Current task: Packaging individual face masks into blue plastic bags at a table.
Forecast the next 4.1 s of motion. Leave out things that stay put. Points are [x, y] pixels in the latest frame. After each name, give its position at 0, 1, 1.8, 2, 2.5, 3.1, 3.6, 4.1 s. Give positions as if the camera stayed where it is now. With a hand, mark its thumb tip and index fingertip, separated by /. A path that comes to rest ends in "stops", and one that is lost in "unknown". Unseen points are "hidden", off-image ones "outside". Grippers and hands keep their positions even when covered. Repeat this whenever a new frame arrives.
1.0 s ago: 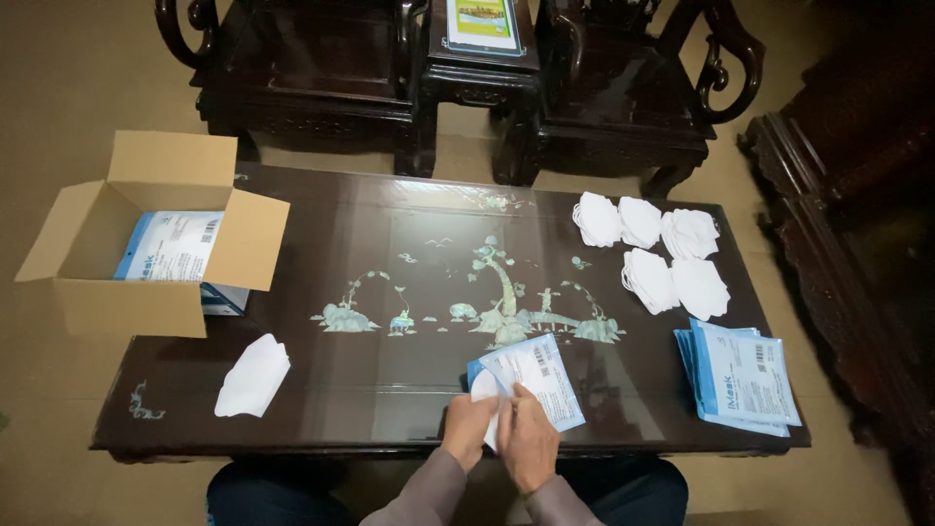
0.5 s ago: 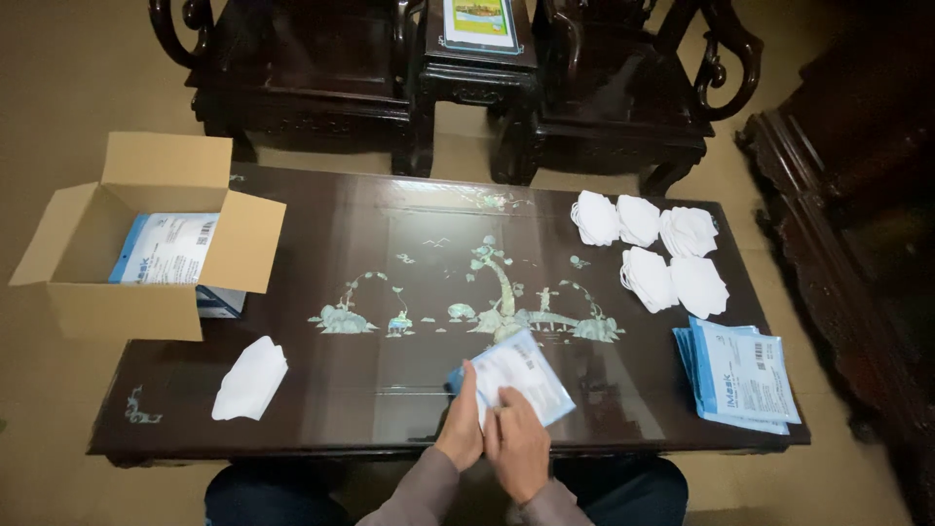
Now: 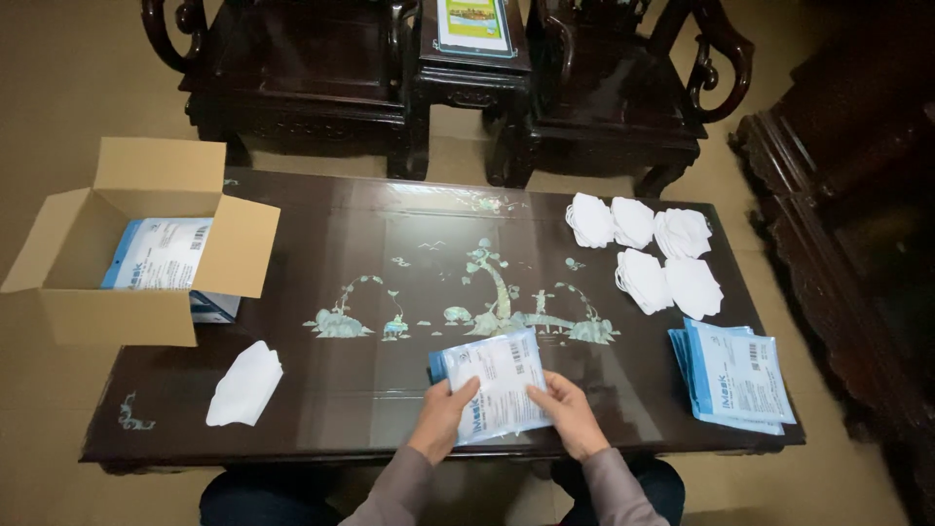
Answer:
blue plastic mask bag: [492, 386] [490, 387] [617, 382] stops
white face mask: [244, 384] [244, 384] [244, 384] [244, 384] [250, 380] [393, 384] [457, 361] [455, 396]
left hand: [478, 382]/[483, 381] [464, 396]/[459, 366] [414, 388]/[400, 358] [406, 383]/[396, 362] [261, 395]/[220, 385] [373, 388]/[375, 391] [449, 375]/[444, 375] [437, 380]/[441, 365]
right hand: [530, 389]/[525, 380] [483, 396]/[486, 364] [517, 387]/[527, 353] [489, 390]/[498, 358] [488, 389]/[498, 358] [474, 377]/[478, 349] [465, 378]/[466, 376] [469, 382]/[471, 375]

